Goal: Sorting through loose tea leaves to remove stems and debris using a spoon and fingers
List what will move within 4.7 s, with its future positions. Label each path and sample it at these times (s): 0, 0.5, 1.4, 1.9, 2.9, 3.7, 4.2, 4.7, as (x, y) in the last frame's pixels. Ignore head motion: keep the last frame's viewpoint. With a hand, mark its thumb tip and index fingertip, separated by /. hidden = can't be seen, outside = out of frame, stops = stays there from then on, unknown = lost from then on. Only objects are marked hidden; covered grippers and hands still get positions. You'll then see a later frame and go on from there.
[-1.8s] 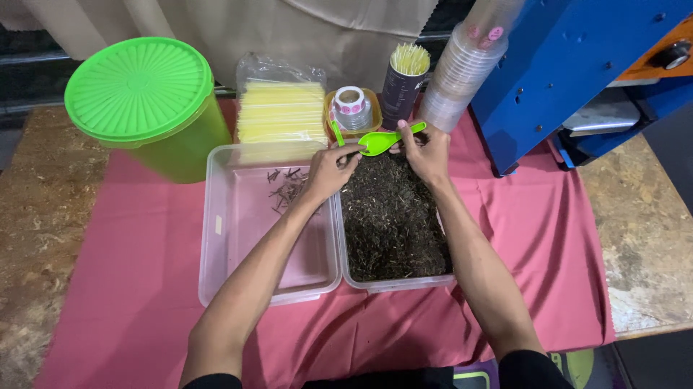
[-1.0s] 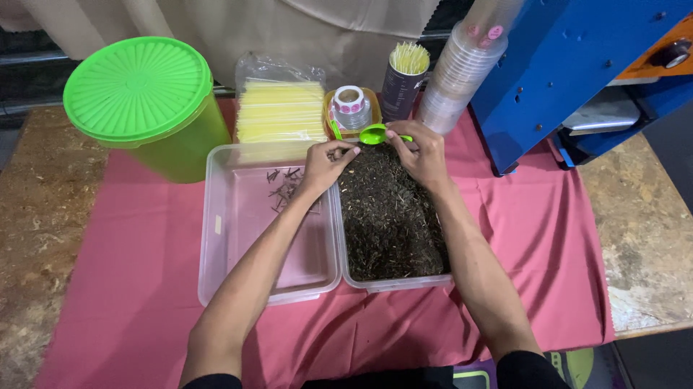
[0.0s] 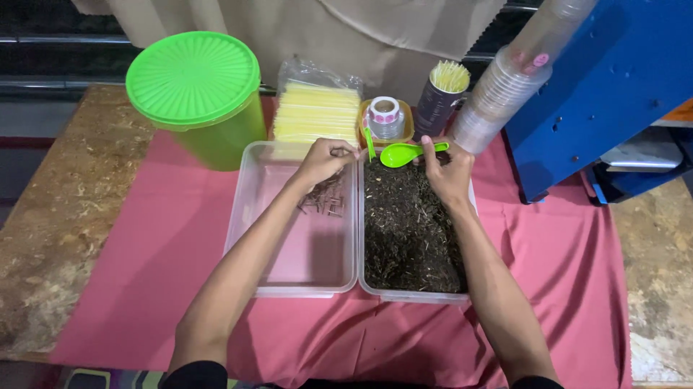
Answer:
green plastic spoon: (408, 152) (412, 158) (438, 154) (442, 159) (427, 167) (433, 151) (443, 163) (447, 163)
left hand: (357, 157)/(360, 152) (324, 180)/(332, 173) (371, 171)/(374, 167) (393, 166)/(396, 161) stops
right hand: (424, 139)/(420, 147) (426, 142)/(423, 149) (460, 134)/(454, 147) (454, 138)/(457, 148) (426, 151)/(425, 167) (440, 139)/(435, 148) (450, 136)/(454, 149) (457, 137)/(460, 147)

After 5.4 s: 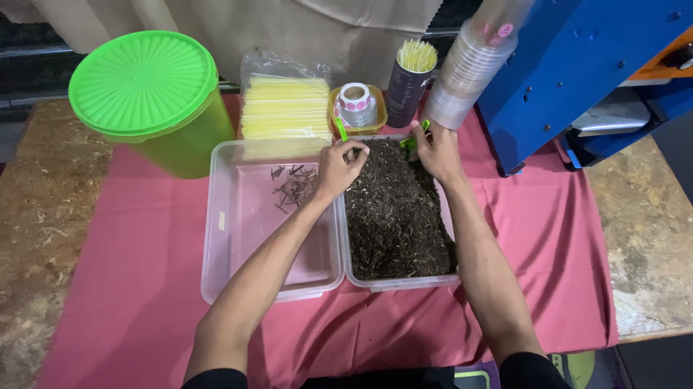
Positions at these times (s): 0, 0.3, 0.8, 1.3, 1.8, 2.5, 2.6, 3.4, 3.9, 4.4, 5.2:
green plastic spoon: (412, 140) (410, 143) (403, 143) (403, 138) (405, 152) (403, 153) (402, 155) (402, 135) (398, 137) (400, 138) (415, 141)
right hand: (406, 125)/(408, 137) (416, 120)/(413, 135) (416, 118)/(411, 134) (405, 123)/(407, 127) (410, 123)/(410, 136) (414, 117)/(413, 134) (410, 118)/(407, 136) (425, 112)/(413, 122) (411, 115)/(402, 125) (406, 116)/(397, 126) (412, 124)/(419, 129)

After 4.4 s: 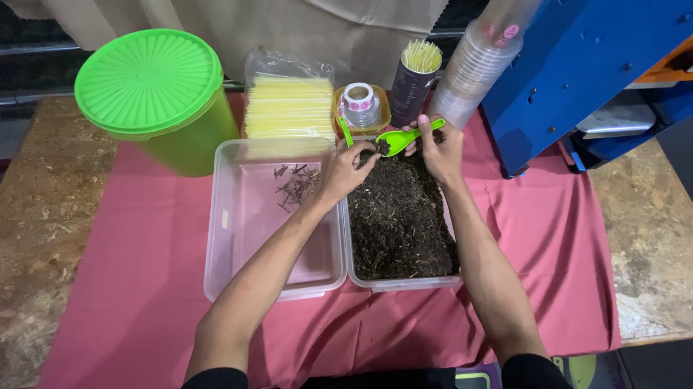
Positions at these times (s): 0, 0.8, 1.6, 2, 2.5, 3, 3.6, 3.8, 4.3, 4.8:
green plastic spoon: (404, 137) (420, 141) (422, 172) (417, 149) (409, 142) (382, 170) (370, 239) (369, 238) (381, 200) (396, 156)
left hand: (375, 160)/(374, 153) (371, 155)/(373, 151) (371, 155)/(371, 152) (370, 156)/(371, 152) (361, 148)/(362, 144) (356, 142)/(357, 139) (361, 146)/(362, 141) (362, 147)/(364, 141) (360, 143)/(362, 138) (356, 142)/(358, 139)
right hand: (411, 116)/(402, 126) (416, 124)/(423, 129) (404, 161)/(409, 166) (407, 151)/(411, 164) (416, 126)/(407, 127) (403, 145)/(385, 143) (372, 239)/(361, 245) (373, 235)/(359, 242) (382, 193)/(374, 196) (403, 140)/(398, 138)

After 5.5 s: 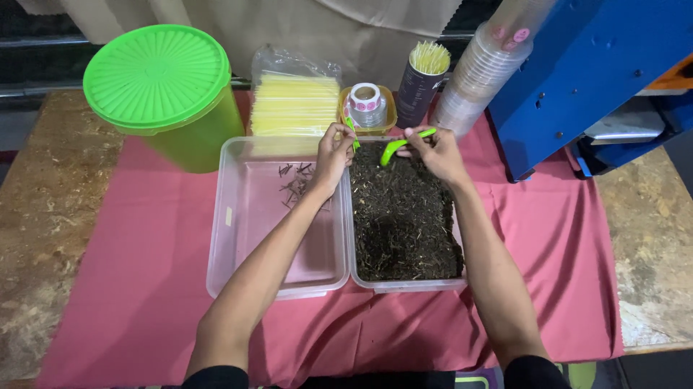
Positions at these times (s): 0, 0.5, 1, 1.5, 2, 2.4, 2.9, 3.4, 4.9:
green plastic spoon: (398, 145) (394, 151) (386, 168) (430, 137) (425, 173) (402, 167) (409, 146) (416, 135) (421, 143)
left hand: (352, 135)/(353, 131) (358, 138)/(358, 135) (360, 141)/(360, 137) (373, 158)/(375, 154) (372, 158)/(375, 154) (370, 153)/(373, 150) (369, 150)/(372, 145) (370, 148)/(370, 145) (368, 142)/(369, 143)
right hand: (405, 130)/(401, 135) (403, 135)/(397, 138) (388, 154)/(384, 156) (444, 114)/(444, 132) (428, 140)/(434, 151) (408, 145)/(415, 161) (409, 124)/(419, 140) (420, 122)/(428, 128) (429, 122)/(437, 137)

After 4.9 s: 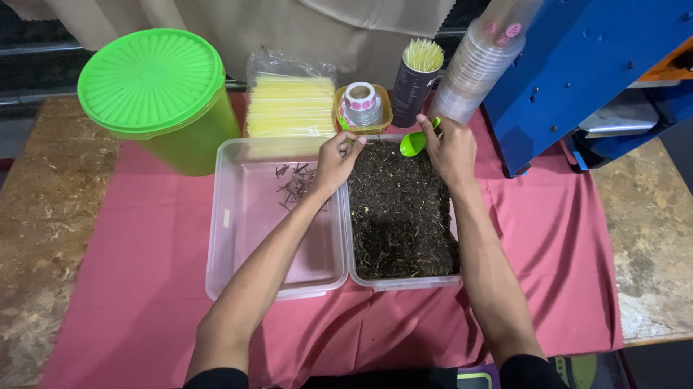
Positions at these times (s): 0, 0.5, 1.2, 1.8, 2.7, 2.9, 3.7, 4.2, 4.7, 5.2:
green plastic spoon: (417, 140) (441, 141) (417, 166) (401, 151) (390, 142) (394, 137) (384, 131) (371, 138) (374, 139) (396, 134)
left hand: (364, 141)/(364, 142) (356, 138)/(360, 140) (365, 145)/(366, 142) (366, 147)/(367, 143) (360, 144)/(364, 139) (358, 142)/(364, 135) (340, 133)/(347, 129) stops
right hand: (424, 119)/(433, 134) (456, 108)/(461, 131) (419, 126)/(427, 144) (404, 114)/(414, 135) (396, 133)/(398, 136) (401, 130)/(402, 129) (391, 131)/(388, 127) (381, 141)/(377, 134) (391, 145)/(386, 136) (412, 131)/(410, 124)

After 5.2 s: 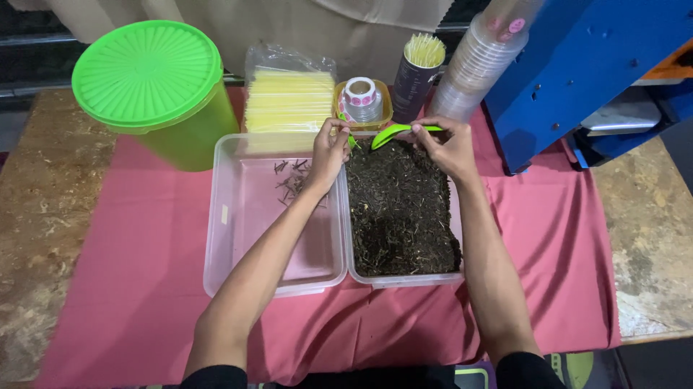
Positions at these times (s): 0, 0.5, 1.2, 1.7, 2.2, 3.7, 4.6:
green plastic spoon: (397, 130) (409, 135) (404, 153) (404, 146) (400, 142) (402, 147) (408, 131)
left hand: (345, 129)/(349, 125) (347, 130)/(350, 126) (349, 131)/(352, 127) (351, 131)/(354, 127) (352, 131)/(354, 128) (370, 142)/(369, 137) (372, 148)/(374, 138)
right hand: (414, 127)/(412, 120) (424, 112)/(425, 122) (422, 126)/(424, 139) (421, 118)/(427, 129) (408, 121)/(416, 128) (411, 126)/(415, 135) (432, 110)/(430, 119)

